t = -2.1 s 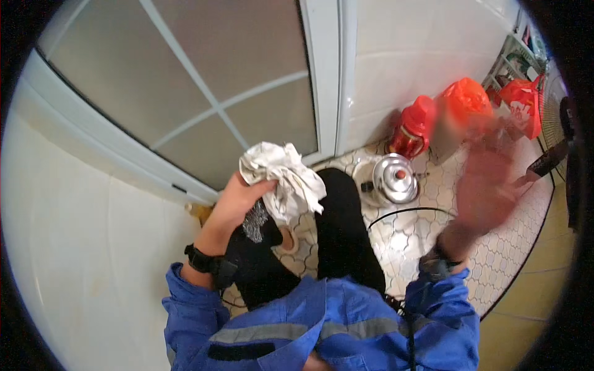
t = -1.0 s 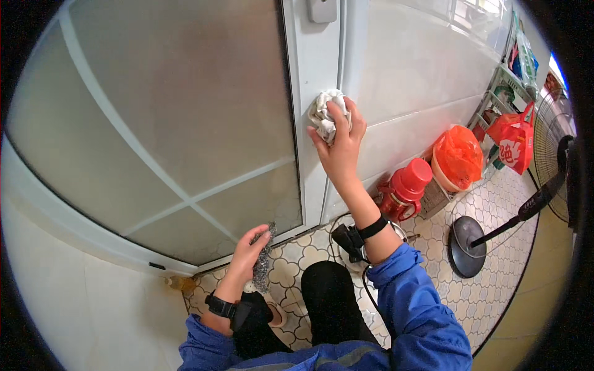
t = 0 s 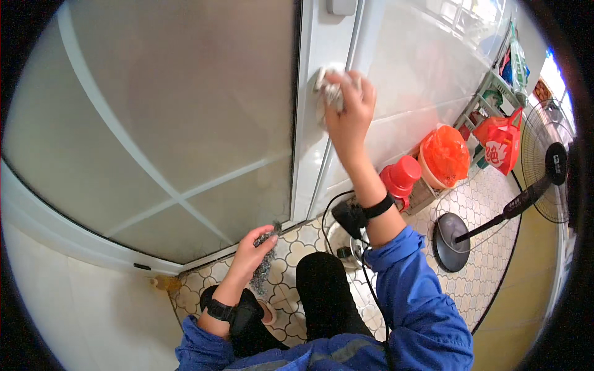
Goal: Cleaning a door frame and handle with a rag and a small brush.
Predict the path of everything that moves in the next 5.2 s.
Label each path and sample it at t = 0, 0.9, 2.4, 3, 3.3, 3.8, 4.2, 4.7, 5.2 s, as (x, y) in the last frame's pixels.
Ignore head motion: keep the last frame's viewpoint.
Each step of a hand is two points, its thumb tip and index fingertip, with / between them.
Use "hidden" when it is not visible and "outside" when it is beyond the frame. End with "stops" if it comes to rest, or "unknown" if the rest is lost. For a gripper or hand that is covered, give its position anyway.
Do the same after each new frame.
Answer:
white crumpled rag: (332, 89) (315, 120) (354, 42) outside (318, 15) (311, 107) (370, 60) outside outside
gray steel wool scrubber: (265, 257) (263, 254) (261, 251) (263, 250) (259, 253) (255, 255) (265, 246) (272, 243) (268, 246)
left hand: (276, 237)/(273, 228) (275, 234)/(272, 226) (274, 233)/(271, 226) (275, 232)/(270, 224) (270, 235)/(266, 225) (267, 234)/(263, 226) (275, 228)/(270, 221) (286, 225)/(280, 219) (280, 229)/(274, 222)
right hand: (334, 99)/(330, 78) (319, 119)/(313, 103) (346, 48)/(346, 28) outside (322, 21)/(316, 5) (312, 117)/(305, 99) (369, 64)/(372, 45) outside outside

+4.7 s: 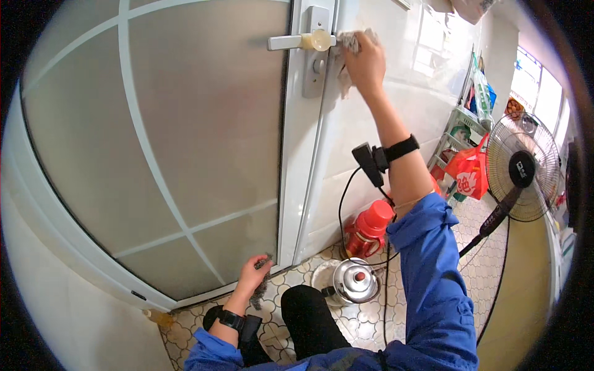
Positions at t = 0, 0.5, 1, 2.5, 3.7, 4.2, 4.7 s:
white crumpled rag: (351, 46) (354, 35) (333, 123) (309, 261) (271, 289) (270, 294) (290, 295)
gray steel wool scrubber: (261, 279) (257, 282) (256, 282) (301, 137) (301, 114) (291, 107) (288, 101)
left hand: (273, 263)/(267, 259) (267, 267)/(262, 262) (267, 266)/(262, 260) (305, 149)/(305, 125) (306, 111)/(323, 102) (309, 102)/(336, 96) (312, 98)/(336, 92)
right hand: (344, 47)/(350, 36) (346, 29)/(355, 21) (330, 128)/(330, 112) (301, 266)/(302, 255) (266, 296)/(265, 286) (267, 297)/(266, 287) (287, 303)/(286, 292)

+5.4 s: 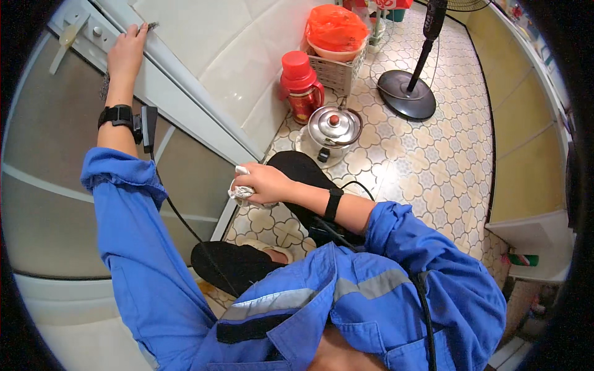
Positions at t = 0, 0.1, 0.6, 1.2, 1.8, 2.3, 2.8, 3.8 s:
white crumpled rag: (243, 191) (241, 184) (246, 155) (251, 158) (263, 156) (246, 162) (244, 164) (233, 155)
gray steel wool scrubber: (125, 56) (121, 62) (124, 62) (126, 77) (130, 68) (129, 67) (122, 60) (125, 64)
left hand: (135, 41)/(144, 24) (136, 41)/(143, 26) (131, 51)/(132, 42) (138, 60)/(143, 44) (139, 53)/(142, 38) (140, 52)/(143, 38) (135, 46)/(137, 31) (135, 48)/(134, 37)
right hand: (243, 196)/(235, 189) (244, 189)/(235, 181) (242, 161)/(239, 153) (245, 161)/(242, 153) (258, 159)/(254, 150) (240, 164)/(240, 158) (239, 167)/(237, 161) (224, 151)/(223, 146)

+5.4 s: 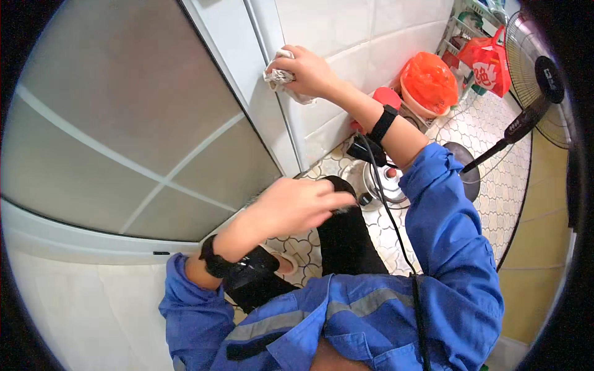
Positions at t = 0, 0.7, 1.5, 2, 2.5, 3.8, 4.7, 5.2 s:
white crumpled rag: (281, 77) (298, 65) (267, 8) outside outside outside outside outside
gray steel wool scrubber: hidden (296, 203) (281, 193) (274, 187) (253, 200) (258, 204) (260, 202) (254, 200)
left hand: (325, 214)/(351, 200) (322, 185)/(341, 149) (292, 193)/(291, 159) (277, 198)/(266, 170) (256, 191)/(245, 179) (259, 190)/(253, 183) (265, 190)/(257, 183) (259, 183)/(251, 176)
right hand: (284, 82)/(269, 70) (285, 55)/(285, 46) (266, 10)/outside outside outside outside outside outside

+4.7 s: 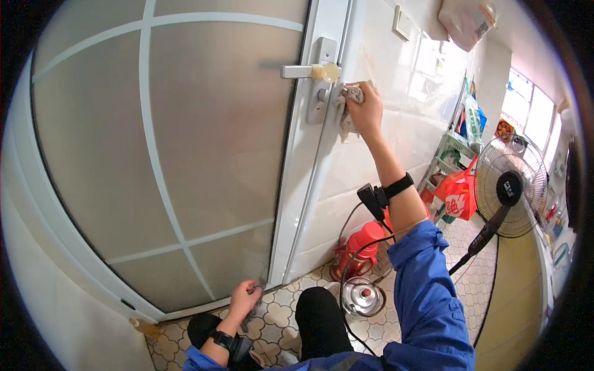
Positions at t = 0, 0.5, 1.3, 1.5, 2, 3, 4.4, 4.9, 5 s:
white crumpled rag: (354, 98) (341, 138) (283, 293) (282, 298) stops
gray steel wool scrubber: (252, 299) (251, 294) (344, 69) (337, 65) (332, 56) (332, 60) (330, 71) (326, 89) (322, 100)
left hand: (261, 289)/(253, 281) (261, 281)/(251, 274) (346, 95)/(345, 77) (346, 88)/(343, 69) (342, 75)/(333, 58) (337, 79)/(331, 60) (331, 91)/(331, 69) (330, 97)/(334, 81) (331, 99)/(336, 84)
right hand: (346, 94)/(352, 85) (334, 132)/(337, 124) (279, 292)/(276, 283) (277, 298)/(275, 290) stops

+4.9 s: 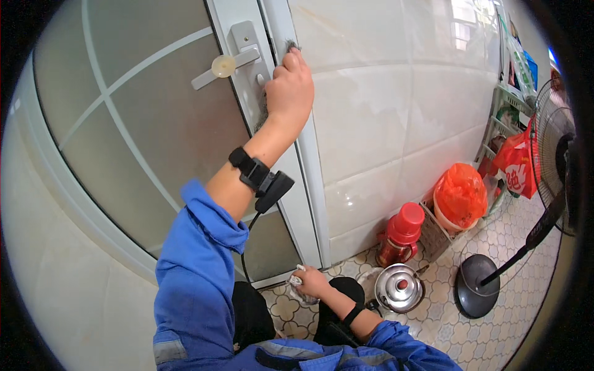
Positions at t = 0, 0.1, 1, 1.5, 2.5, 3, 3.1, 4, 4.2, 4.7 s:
white crumpled rag: (298, 284) (297, 284) (297, 285) (299, 285) (298, 286) (341, 197) (343, 143) (308, 60) (308, 82) (307, 61)
gray steel wool scrubber: (283, 67) (282, 80) (295, 49) (284, 44) (280, 53) (292, 58) (295, 84) (286, 228) (276, 242) (271, 251)
left hand: (293, 73)/(290, 55) (294, 75)/(293, 58) (294, 71)/(294, 48) (290, 69)/(286, 47) (301, 70)/(284, 54) (304, 78)/(292, 60) (305, 110)/(294, 88) (288, 237)/(288, 221) (277, 241)/(276, 226) (273, 255)/(270, 241)
right hand: (296, 286)/(293, 277) (296, 286)/(293, 277) (296, 286)/(294, 277) (298, 287)/(295, 277) (297, 288)/(294, 278) (339, 186)/(342, 176) (338, 130)/(342, 119) (306, 68)/(293, 49) (308, 87)/(295, 71) (309, 60)/(294, 49)

